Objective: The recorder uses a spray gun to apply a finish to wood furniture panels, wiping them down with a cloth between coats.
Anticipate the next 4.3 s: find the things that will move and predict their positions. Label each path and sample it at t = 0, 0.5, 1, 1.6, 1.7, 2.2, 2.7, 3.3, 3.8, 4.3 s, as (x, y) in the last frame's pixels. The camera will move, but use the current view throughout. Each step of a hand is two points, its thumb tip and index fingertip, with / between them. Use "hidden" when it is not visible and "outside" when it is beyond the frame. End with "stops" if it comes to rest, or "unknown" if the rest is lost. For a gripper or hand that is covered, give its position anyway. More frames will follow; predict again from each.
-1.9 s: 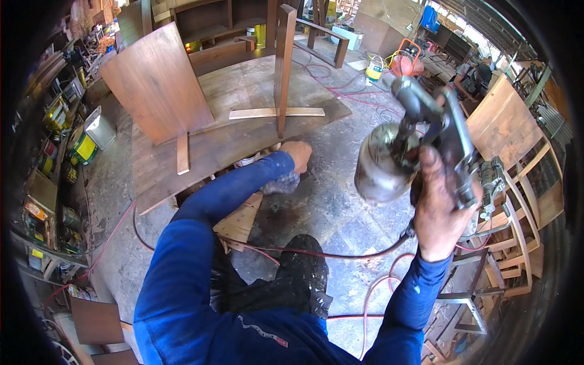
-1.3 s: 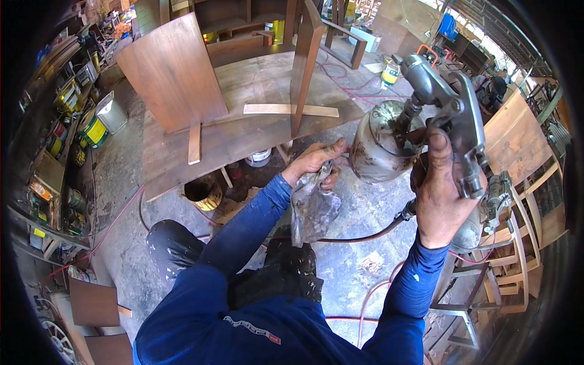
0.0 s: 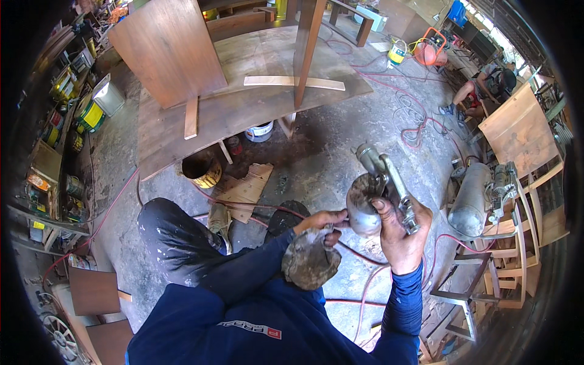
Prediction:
metal spray gun with cup: (378, 190) (436, 138) (375, 194) (433, 171) (456, 156) (371, 216) (356, 220) (270, 30) (250, 39) (272, 111)
stained grey cloth: (310, 259) (318, 214) (317, 259) (325, 236) (331, 219) (285, 231) (172, 154) (155, 166) (216, 172) (243, 217)
brown wood panel with base strip: (170, 52) (170, 52) (170, 52) (170, 52) (170, 52) (170, 52) (174, 64) (172, 67) (146, 75) (146, 75)
left hand: (345, 210)/(356, 222) (367, 151)/(363, 174) (348, 210)/(358, 220) (365, 177)/(368, 191) (375, 157)/(376, 169) (304, 192)/(295, 185) (169, 121)/(168, 119) (163, 127)/(158, 121) (218, 87)/(244, 98) (240, 145)/(256, 152)
right hand: (379, 196)/(396, 187) (444, 151)/(447, 138) (374, 198)/(382, 186) (434, 190)/(447, 180) (466, 183)/(472, 168) (371, 215)/(379, 213) (356, 218)/(367, 214) (282, 47)/(294, 30) (278, 31)/(280, 35) (286, 117)/(288, 111)

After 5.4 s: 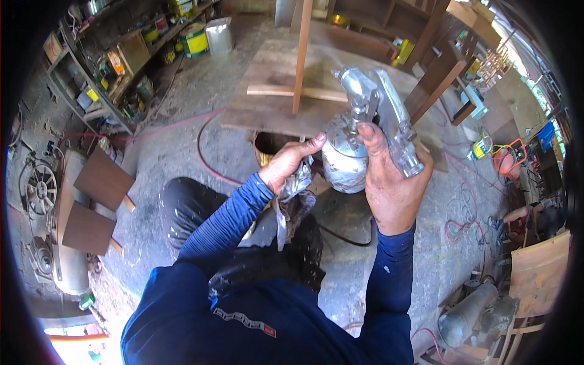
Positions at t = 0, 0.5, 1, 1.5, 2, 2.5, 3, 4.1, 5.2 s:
metal spray gun with cup: (363, 130) (371, 175) (360, 186) (365, 183) (391, 153) (367, 179) (410, 138) (333, 218) (347, 243)
stained grey cloth: (294, 196) (307, 235) (301, 245) (301, 241) (310, 224) (304, 243) (316, 211) (237, 118) (272, 207)
left hand: (321, 137)/(328, 157) (331, 181)/(340, 194) (330, 184)/(337, 192) (329, 184)/(334, 198) (341, 150)/(349, 171) (330, 186)/(337, 199) (349, 137)/(355, 156) (255, 89)/(254, 84) (310, 186)/(311, 177)
right hand: (364, 131)/(368, 131) (367, 181)/(373, 177) (362, 191)/(372, 185) (364, 189)/(377, 186) (390, 158)/(398, 151) (368, 182)/(383, 180) (419, 149)/(421, 140) (333, 220)/(344, 220) (352, 243)/(349, 247)

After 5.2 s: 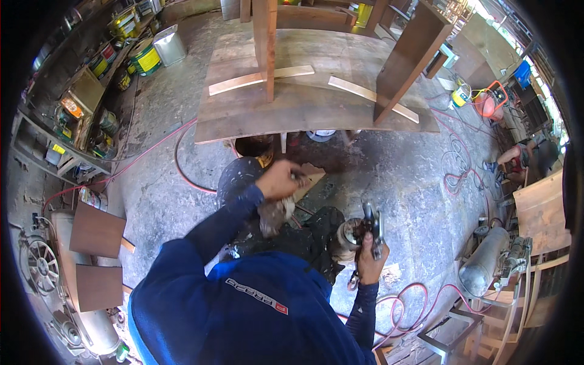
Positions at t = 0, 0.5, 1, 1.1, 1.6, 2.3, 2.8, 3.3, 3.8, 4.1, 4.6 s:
metal spray gun with cup: (361, 233) (310, 177) (381, 117) (387, 118) (362, 135) (382, 105) (374, 149) (356, 150) (367, 127) (338, 172) (330, 179)
stained grey cloth: (275, 214) (286, 234) (300, 192) (299, 198) (295, 205) (297, 188) (307, 224) (300, 218) (300, 202) (301, 235) (298, 236)
left hand: (308, 183)/(305, 172) (300, 182)/(316, 191) (337, 115)/(342, 119) (332, 118)/(342, 119) (314, 136)/(331, 140) (330, 108)/(335, 118) (330, 155)/(333, 160) (321, 152)/(325, 159) (319, 130)/(325, 138) (311, 179)/(319, 183) (311, 183)/(322, 192)
right hand: (366, 232)/(364, 236) (311, 179)/(320, 172) (405, 127)/(411, 109) (411, 140)/(411, 120) (365, 153)/(372, 146) (424, 114)/(407, 111) (393, 152)/(387, 146) (376, 148)/(373, 143) (392, 132)/(382, 125) (343, 170)/(344, 172) (327, 186)/(339, 177)

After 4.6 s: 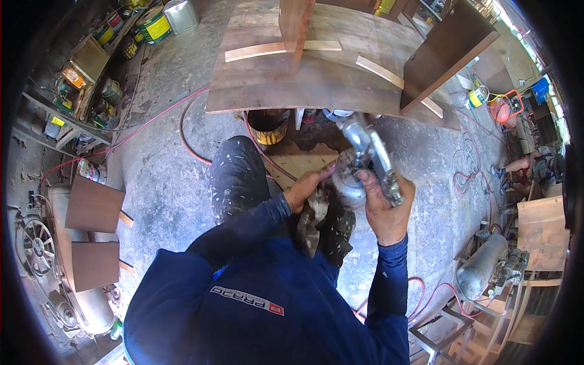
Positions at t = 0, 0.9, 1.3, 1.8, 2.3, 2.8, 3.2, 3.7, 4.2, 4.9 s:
metal spray gun with cup: (363, 166) (376, 169) (472, 126) (360, 186) (362, 184) (519, 182) (435, 229) (468, 223) (464, 229) (398, 251)
stained grey cloth: (312, 222) (322, 221) (340, 174) (309, 235) (311, 232) (383, 185) (360, 248) (376, 227) (373, 237) (333, 84)
brown wood panel with base strip: (445, 55) (445, 55) (445, 55) (445, 55) (445, 55) (445, 55) (445, 55) (445, 55) (445, 55) (426, 52)
left hand: (332, 166)/(341, 176) (347, 165)/(354, 169) (386, 101)/(390, 106) (329, 184)/(335, 200) (332, 179)/(339, 196) (459, 119)/(444, 124) (413, 210)/(411, 219) (433, 185)/(424, 199) (426, 197)/(418, 207) (366, 67)/(367, 59)
right hand: (361, 174)/(371, 165) (375, 186)/(393, 167) (464, 175)/(469, 157) (353, 194)/(366, 181) (357, 195)/(374, 181) (526, 200)/(529, 191) (439, 227)/(453, 235) (466, 233)/(468, 228) (464, 241)/(466, 234) (399, 250)/(405, 248)

